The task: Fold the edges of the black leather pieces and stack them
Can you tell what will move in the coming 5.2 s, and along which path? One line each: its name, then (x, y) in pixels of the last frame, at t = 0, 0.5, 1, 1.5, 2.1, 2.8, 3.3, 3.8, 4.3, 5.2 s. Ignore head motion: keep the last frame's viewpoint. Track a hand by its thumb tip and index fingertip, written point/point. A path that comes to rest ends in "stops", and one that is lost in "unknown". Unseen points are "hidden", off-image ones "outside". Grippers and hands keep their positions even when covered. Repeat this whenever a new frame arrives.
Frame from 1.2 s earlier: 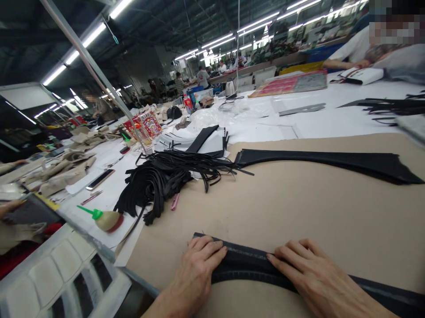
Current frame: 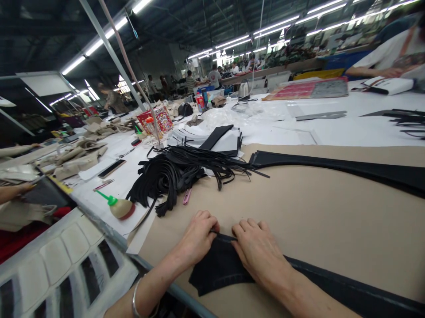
black arched leather piece: (319, 283) (321, 286) (321, 285) (322, 288) (321, 289) (323, 290) (312, 282) stops
left hand: (211, 233)/(217, 234) (212, 233)/(217, 237) (213, 236)/(218, 243) (213, 243)/(221, 242) (216, 247)/(221, 242) (221, 253)/(233, 246) (221, 256)/(239, 248) (239, 264)/(258, 251) (226, 257)/(246, 245) (243, 270)/(270, 257)
right hand: (237, 239)/(234, 240) (238, 238)/(233, 243) (242, 251)/(235, 256) (242, 252)/(234, 255) (240, 255)/(233, 254) (238, 255)/(234, 252) (267, 264)/(263, 265) (270, 267)/(266, 265) (270, 265)/(268, 268) (310, 280)/(304, 278)

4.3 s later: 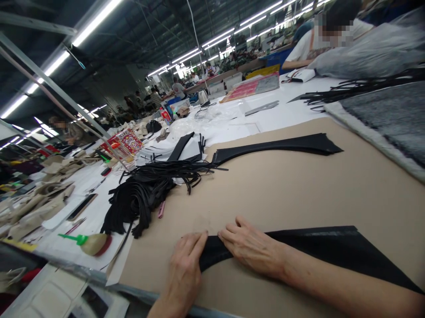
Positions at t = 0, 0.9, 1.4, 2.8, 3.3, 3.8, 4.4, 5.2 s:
black arched leather piece: (256, 244) (260, 243) (263, 243) (269, 243) (268, 244) (270, 244) (273, 243) (268, 245)
left hand: (191, 250)/(206, 234) (210, 257)/(229, 237) (228, 255)/(244, 236) (236, 254)/(257, 235) (260, 252)/(276, 232) (262, 253)/(286, 235) (288, 248)/(307, 233) (294, 245)/(321, 229)
right hand: (227, 243)/(228, 246) (254, 243)/(252, 243) (256, 245)/(254, 243) (284, 243)/(282, 242) (286, 242)/(294, 246) (317, 241)/(319, 243) (322, 241)/(324, 242) (361, 238)/(349, 236)

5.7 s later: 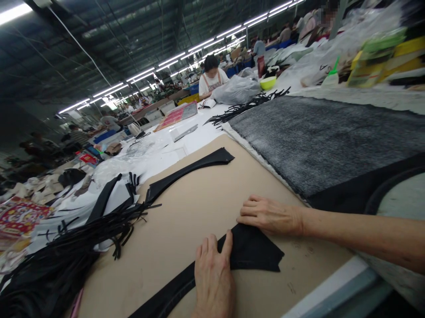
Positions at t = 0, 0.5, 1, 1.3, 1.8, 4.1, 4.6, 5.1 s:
black arched leather piece: (191, 276) (195, 273) (200, 268) (200, 266) (191, 274) (173, 288) (155, 200) (174, 163)
left hand: (216, 256)/(229, 232) (229, 247)/(239, 229) (231, 240)/(240, 220) (234, 247)/(240, 221) (233, 248)/(236, 225) outside (129, 237)/(128, 233) (152, 180)/(150, 181)
right hand: (245, 221)/(245, 225) (249, 222)/(248, 225) (249, 221)/(247, 222) (254, 220)/(244, 223) (256, 225)/(242, 225) (251, 228)/(238, 221) (232, 181)/(229, 182) (220, 149)/(216, 148)

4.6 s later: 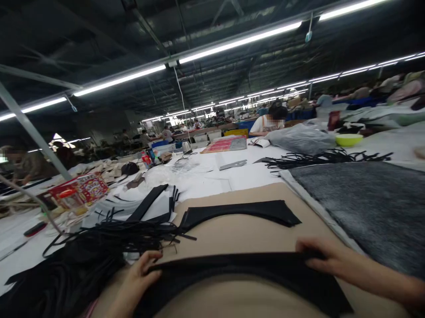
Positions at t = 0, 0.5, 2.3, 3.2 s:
black arched leather piece: (236, 264) (236, 204) (290, 236) (290, 236)
left hand: (164, 270)/(162, 259) (194, 204)/(191, 203) unknown
right hand: (314, 268)/(303, 263) (281, 202)/(273, 197) unknown

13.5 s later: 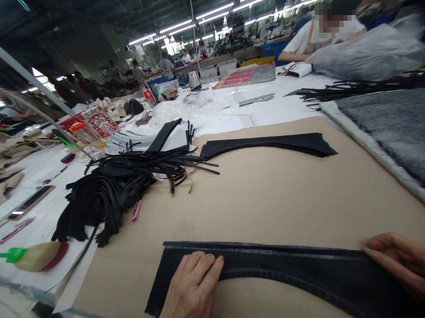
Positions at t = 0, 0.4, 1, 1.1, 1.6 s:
black arched leather piece: (272, 261) (265, 262) (255, 260) stops

